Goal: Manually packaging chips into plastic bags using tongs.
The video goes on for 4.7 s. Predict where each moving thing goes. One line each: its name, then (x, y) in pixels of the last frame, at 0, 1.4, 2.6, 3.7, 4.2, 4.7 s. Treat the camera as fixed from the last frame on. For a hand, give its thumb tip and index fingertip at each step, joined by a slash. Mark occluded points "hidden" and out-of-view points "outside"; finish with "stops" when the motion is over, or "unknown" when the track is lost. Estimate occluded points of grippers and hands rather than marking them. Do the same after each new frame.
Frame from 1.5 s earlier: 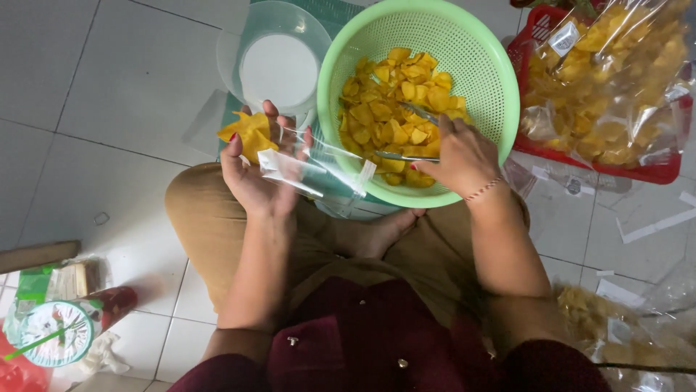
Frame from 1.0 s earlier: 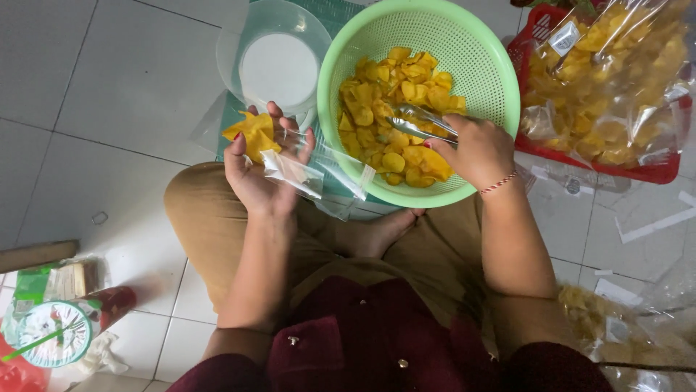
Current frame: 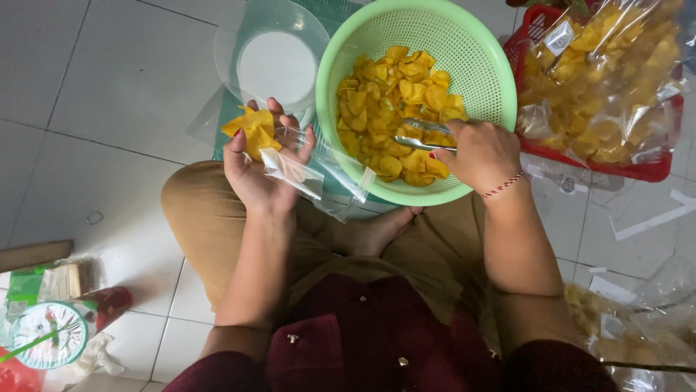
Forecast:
metal tongs: (431, 136) (452, 158) (409, 193) (392, 186) (450, 154) (440, 160)
clear plastic bag with chips: (298, 157) (304, 158) (355, 171) (345, 163) (339, 163) (355, 165)
small bunch of yellow chips: hidden (413, 139) (358, 173) (328, 149) (302, 135) (328, 141)
left hand: (237, 132)/(249, 102) (248, 133)/(254, 105) (337, 155)/(321, 116) (348, 160)/(365, 132) (320, 149)/(339, 120) (332, 150)/(343, 125)
right hand: (442, 154)/(451, 130) (474, 165)/(474, 177) (437, 209)/(431, 193) (395, 204)/(402, 181) (440, 216)/(454, 157) (417, 189)/(444, 149)

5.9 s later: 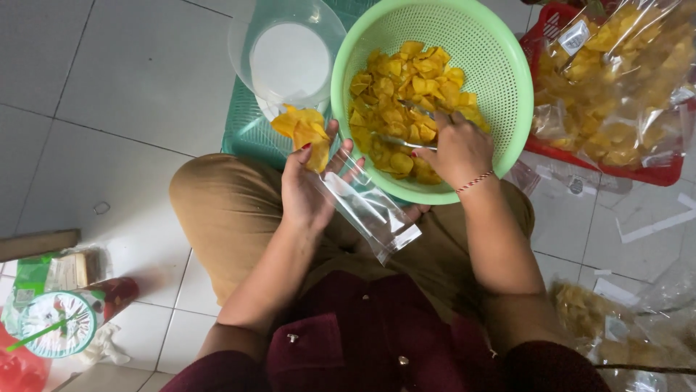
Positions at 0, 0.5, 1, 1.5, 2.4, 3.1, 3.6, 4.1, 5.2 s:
metal tongs: (419, 128) (428, 115) (415, 124) (389, 109) (436, 234) (351, 195) (349, 194) (425, 237) (521, 208)
clear plastic bag with chips: (343, 183) (343, 183) (344, 183) (344, 183) (308, 176) (230, 173) (240, 174) (279, 136) (364, 142)
small bunch of yellow chips: (313, 145) (314, 145) (315, 145) (316, 145) (273, 137) (185, 147) (197, 146) (243, 111) (319, 108)
single yellow chip: hidden hidden hidden hidden hidden (321, 183) (322, 181) (379, 215) (355, 137)
left hand: (305, 147)/(322, 125) (309, 150)/(319, 124) (312, 150)/(312, 121) (314, 150)/(312, 121) (264, 141)/(282, 108) (176, 154)/(191, 118) (187, 151)/(203, 118) (235, 114)/(238, 82) (311, 108)/(333, 80)
right hand: (421, 155)/(439, 117) (435, 135)/(449, 106) (428, 137)/(426, 115) (398, 128)/(404, 97) (464, 259)/(443, 224) (360, 205)/(372, 197) (360, 205)/(363, 195) (434, 256)/(428, 238) (515, 243)/(516, 194)

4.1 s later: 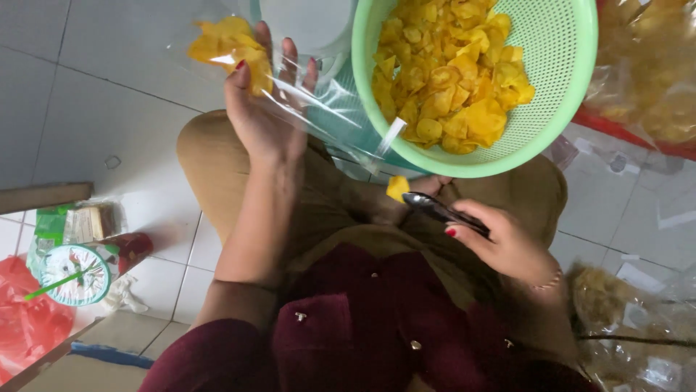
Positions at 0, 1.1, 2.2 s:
metal tongs: (446, 215) (563, 190) (506, 2)
clear plastic bag with chips: (291, 96) (387, 106) (369, 140)
small bunch of yellow chips: (252, 65) (337, 65) (330, 98)
single yellow chip: (397, 188) (376, 100) (352, 126)
left hand: (243, 69)/(247, 31) (328, 64)/(355, 31) (322, 103)/(340, 75)
right hand: (454, 235)/(449, 215) (549, 229)/(558, 174) (520, 11)/outside

